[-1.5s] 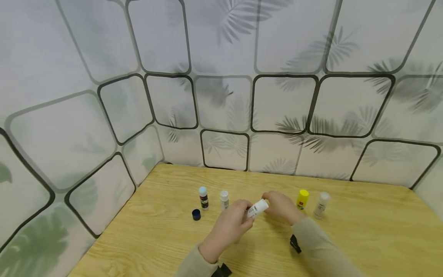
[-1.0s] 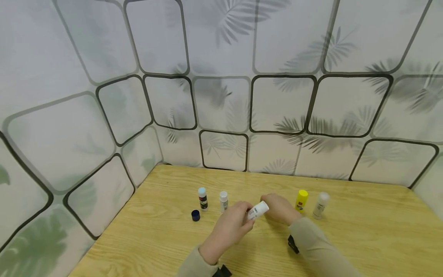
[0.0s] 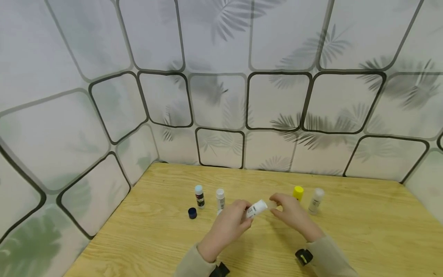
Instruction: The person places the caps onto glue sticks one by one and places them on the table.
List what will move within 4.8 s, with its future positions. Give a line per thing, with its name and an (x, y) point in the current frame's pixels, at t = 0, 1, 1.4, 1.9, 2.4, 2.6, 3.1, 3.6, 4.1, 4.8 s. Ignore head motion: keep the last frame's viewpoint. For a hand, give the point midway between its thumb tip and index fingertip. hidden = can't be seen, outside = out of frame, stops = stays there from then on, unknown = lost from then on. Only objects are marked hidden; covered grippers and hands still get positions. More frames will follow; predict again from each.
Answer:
white glue stick: (255, 209) (255, 210) (257, 211) (258, 212) (259, 214) (260, 215) stops
translucent white cap: (273, 205) (282, 208) (279, 209) (276, 210) stops
left hand: (252, 214) (252, 214) (254, 215) (255, 216) (257, 218) (257, 218) (259, 218) stops
right hand: (269, 205) (280, 209) (279, 209) (277, 210) stops

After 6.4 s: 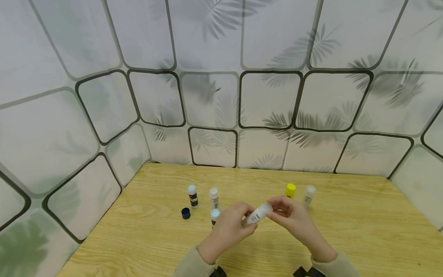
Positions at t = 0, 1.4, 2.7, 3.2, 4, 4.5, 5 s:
white glue stick: (258, 215) (257, 213) (262, 192) (267, 191) (270, 197) stops
translucent white cap: (267, 208) (266, 206) (271, 185) (273, 184) (272, 189) stops
left hand: (256, 219) (257, 217) (252, 206) stops
right hand: (266, 207) (261, 209) (267, 187) (270, 186) (271, 192) stops

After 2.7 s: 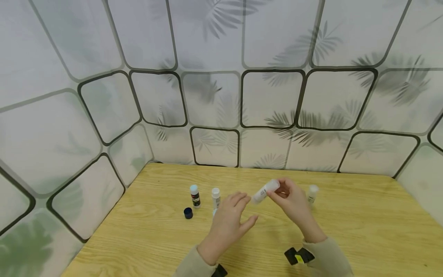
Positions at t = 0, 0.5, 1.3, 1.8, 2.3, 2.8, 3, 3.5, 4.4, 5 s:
white glue stick: (264, 192) (269, 191) (272, 197) stops
right hand: (269, 187) (272, 186) (274, 192) (275, 192) (275, 191) (275, 190) (274, 189) (274, 190) (276, 190) (281, 199)

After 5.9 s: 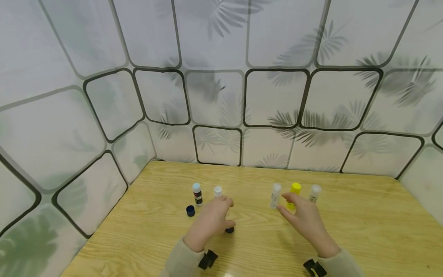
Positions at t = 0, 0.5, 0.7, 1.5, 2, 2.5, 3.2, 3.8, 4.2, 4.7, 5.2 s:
dark blue glue stick: hidden (221, 228) (221, 228) (221, 220) (221, 219) (224, 207) (223, 196) (224, 193) stops
left hand: (235, 216) (228, 214) (226, 214) (223, 221) (223, 219) (226, 209) (227, 196) (228, 193) stops
right hand: (280, 201) (279, 202) (278, 202) (278, 202) (278, 202) (277, 203) (275, 204) (266, 206) (253, 208) (236, 212) (231, 220)

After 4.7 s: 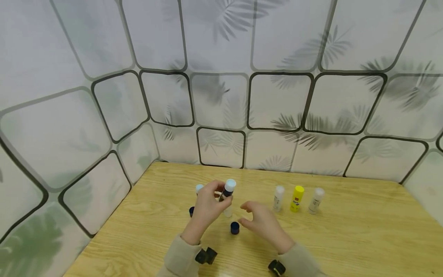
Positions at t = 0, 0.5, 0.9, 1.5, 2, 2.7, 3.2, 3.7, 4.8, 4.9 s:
dark blue glue stick: (227, 192) (228, 192) (229, 192) (229, 193) (229, 193) (231, 195) (235, 198) (238, 200) (244, 204) (244, 205)
dark blue cap: (235, 228) (235, 228) (235, 227) (236, 231) (237, 233) (245, 219) (262, 216) (264, 212) (269, 205) (269, 205)
left hand: (230, 191) (231, 192) (232, 193) (232, 193) (233, 194) (235, 196) (238, 199) (241, 201) (248, 205) (249, 206)
right hand: (240, 214) (234, 222) (235, 228) (235, 232) (235, 234) (243, 222) (260, 218) (261, 214) (267, 207) (267, 207)

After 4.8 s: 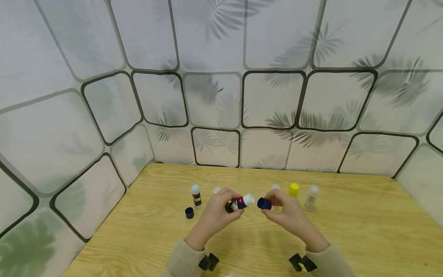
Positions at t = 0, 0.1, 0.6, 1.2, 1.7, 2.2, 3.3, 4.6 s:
dark blue glue stick: (239, 203) (239, 204) (242, 207) (243, 209) (244, 210) (245, 210) (246, 211) (254, 217)
left hand: (243, 205) (244, 205) (246, 208) (247, 210) (248, 211) (249, 211) (250, 212) (257, 218)

